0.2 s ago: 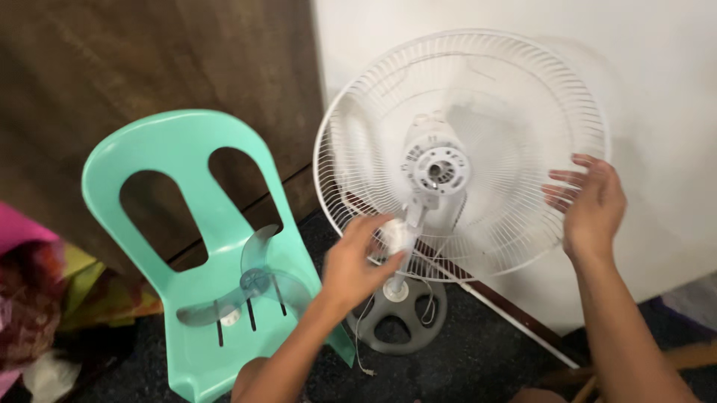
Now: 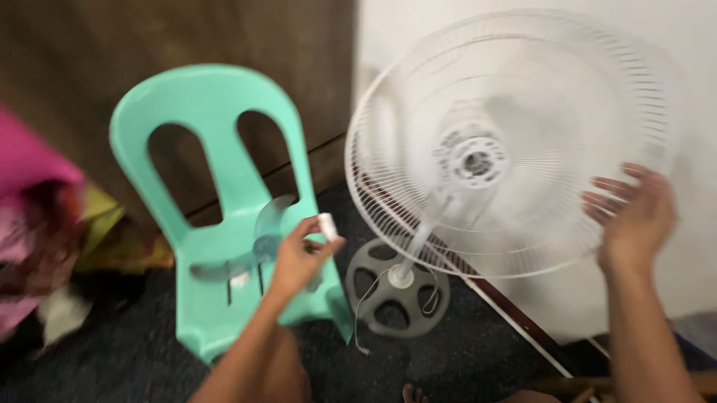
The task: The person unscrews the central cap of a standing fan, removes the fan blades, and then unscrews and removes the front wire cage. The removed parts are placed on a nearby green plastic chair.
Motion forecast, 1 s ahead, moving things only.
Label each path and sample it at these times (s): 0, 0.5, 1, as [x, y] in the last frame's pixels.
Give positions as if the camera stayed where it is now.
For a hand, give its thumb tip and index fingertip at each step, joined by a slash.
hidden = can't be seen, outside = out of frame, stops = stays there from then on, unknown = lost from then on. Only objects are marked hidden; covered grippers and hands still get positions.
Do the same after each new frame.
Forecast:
white plastic locking nut: [327, 227] [371, 231] [250, 268]
left hand: [338, 244]/[328, 223] [375, 258]/[369, 222] [260, 269]/[256, 266]

